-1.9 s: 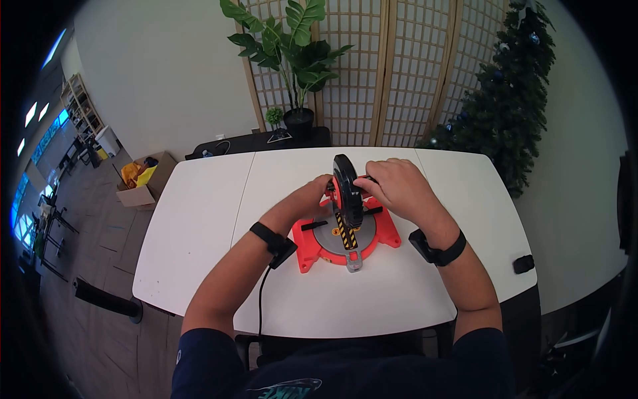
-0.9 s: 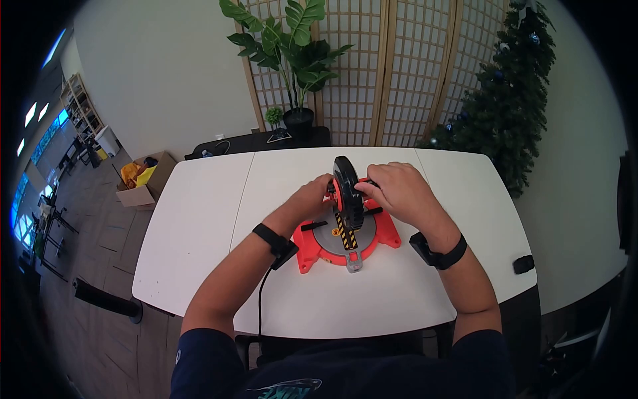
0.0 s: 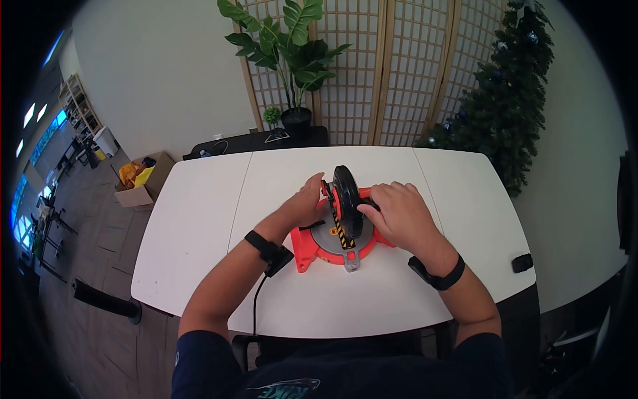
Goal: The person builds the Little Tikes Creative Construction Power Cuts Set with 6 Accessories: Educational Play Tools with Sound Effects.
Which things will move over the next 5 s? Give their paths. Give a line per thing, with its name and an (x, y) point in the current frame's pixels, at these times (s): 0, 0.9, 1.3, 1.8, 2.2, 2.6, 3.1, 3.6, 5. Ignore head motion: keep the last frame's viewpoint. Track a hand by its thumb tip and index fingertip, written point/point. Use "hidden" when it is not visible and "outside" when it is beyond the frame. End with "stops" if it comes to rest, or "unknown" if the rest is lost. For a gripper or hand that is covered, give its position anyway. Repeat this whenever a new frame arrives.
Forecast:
left hand: (326, 207)/(324, 173) (319, 258)/(313, 211) (317, 259)/(312, 210) (314, 257)/(314, 209) (312, 256)/(313, 206) (308, 259)/(304, 203) (308, 257)/(303, 205) (305, 248)/(303, 201) (308, 245)/(302, 198)
right hand: (360, 206)/(378, 202) (364, 252)/(378, 239) (370, 243)/(378, 228) (374, 192)/(380, 177) (374, 193)/(383, 169) (393, 197)/(391, 181) (377, 242)/(369, 206) (374, 240)/(368, 201) (408, 216)/(412, 201)

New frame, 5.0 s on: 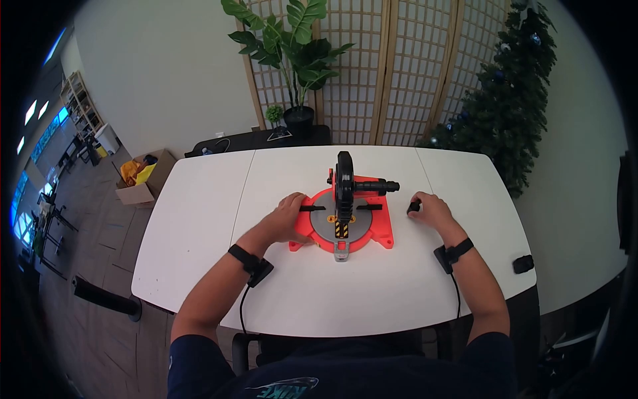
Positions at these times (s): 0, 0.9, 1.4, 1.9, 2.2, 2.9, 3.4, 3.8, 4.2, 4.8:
black screw knob: (414, 207) (384, 229) (364, 256) (349, 275) (346, 273) (348, 271) (349, 272) (350, 270) (348, 268) (349, 264)
right hand: (411, 214)/(415, 200) (380, 237)/(384, 220) (357, 256)/(356, 254) (347, 270)/(345, 274) (346, 266)/(343, 271) (346, 265)/(346, 265) (350, 267)/(344, 265) (347, 267)/(345, 266) (347, 264)/(344, 262) (347, 258)/(344, 249)

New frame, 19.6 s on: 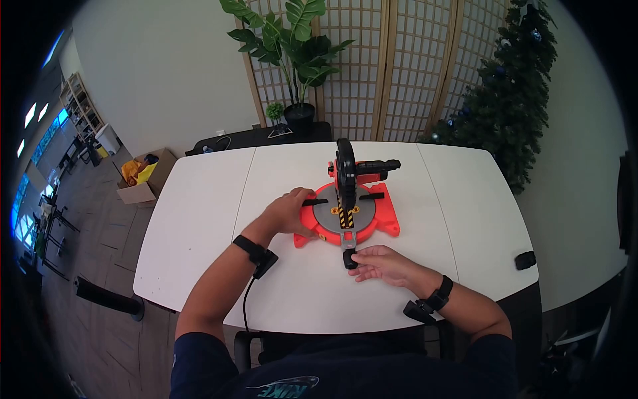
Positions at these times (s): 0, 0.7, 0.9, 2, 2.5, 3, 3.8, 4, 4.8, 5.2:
orange and black toy miter saw: (346, 199) (346, 204) (346, 204) (346, 204) (345, 210) (346, 223) (345, 231) stops
black screw knob: (350, 259) (348, 263) (348, 263) (347, 264) (345, 269) (346, 284) (346, 293) stops
left hand: (315, 236)/(312, 192) (313, 238)/(313, 196) (313, 239)/(313, 195) (312, 239)/(313, 196) (311, 242)/(312, 200) (310, 255)/(311, 212) (308, 266)/(310, 218) (302, 265)/(301, 216) (214, 245)/(204, 216) (185, 251)/(174, 227)
right hand: (353, 252)/(349, 258) (353, 259)/(350, 260) (366, 250)/(363, 239) (378, 233)/(378, 187) (379, 238)/(371, 196) (380, 251)/(371, 211) (381, 261)/(371, 215) (386, 256)/(386, 211) (479, 222)/(480, 220) (523, 238)/(516, 229)

